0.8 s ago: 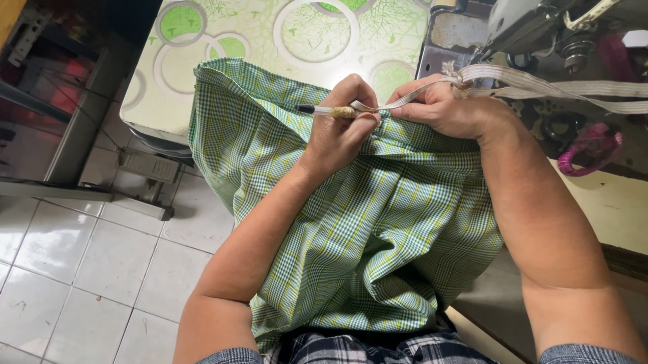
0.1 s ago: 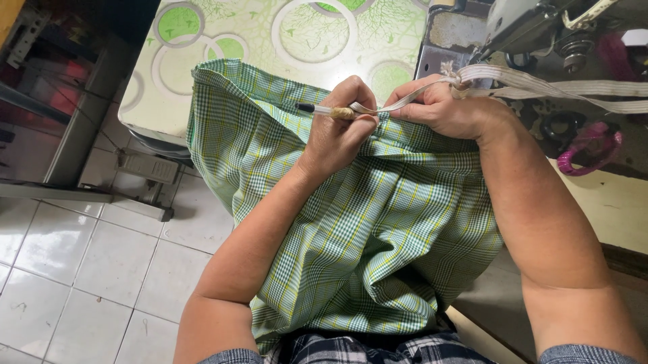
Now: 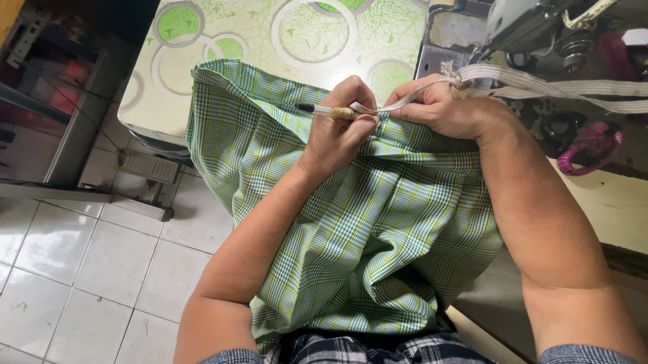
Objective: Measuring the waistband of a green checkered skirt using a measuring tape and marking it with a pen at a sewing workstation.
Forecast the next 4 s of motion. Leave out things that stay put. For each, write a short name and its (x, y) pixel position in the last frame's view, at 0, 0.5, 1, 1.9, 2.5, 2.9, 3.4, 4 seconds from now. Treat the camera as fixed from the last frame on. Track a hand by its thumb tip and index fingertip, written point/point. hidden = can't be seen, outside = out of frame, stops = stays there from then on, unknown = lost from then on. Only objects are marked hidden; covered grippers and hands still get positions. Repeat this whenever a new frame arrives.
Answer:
white pen with black cap: (326, 110) (326, 111) (326, 110) (323, 107) (316, 105) (311, 107) (305, 108) (302, 108)
left hand: (372, 117)/(370, 113) (375, 115)/(374, 113) (376, 118)/(375, 115) (373, 117)/(372, 114) (371, 113)/(368, 110) (367, 110)/(366, 109) stops
right hand: (386, 110)/(389, 119) (387, 109)/(391, 119) (387, 110)/(391, 122) (386, 111)/(389, 120) (389, 112)/(381, 109) (390, 113)/(379, 108) (394, 111)/(384, 112) (394, 101)/(386, 105)

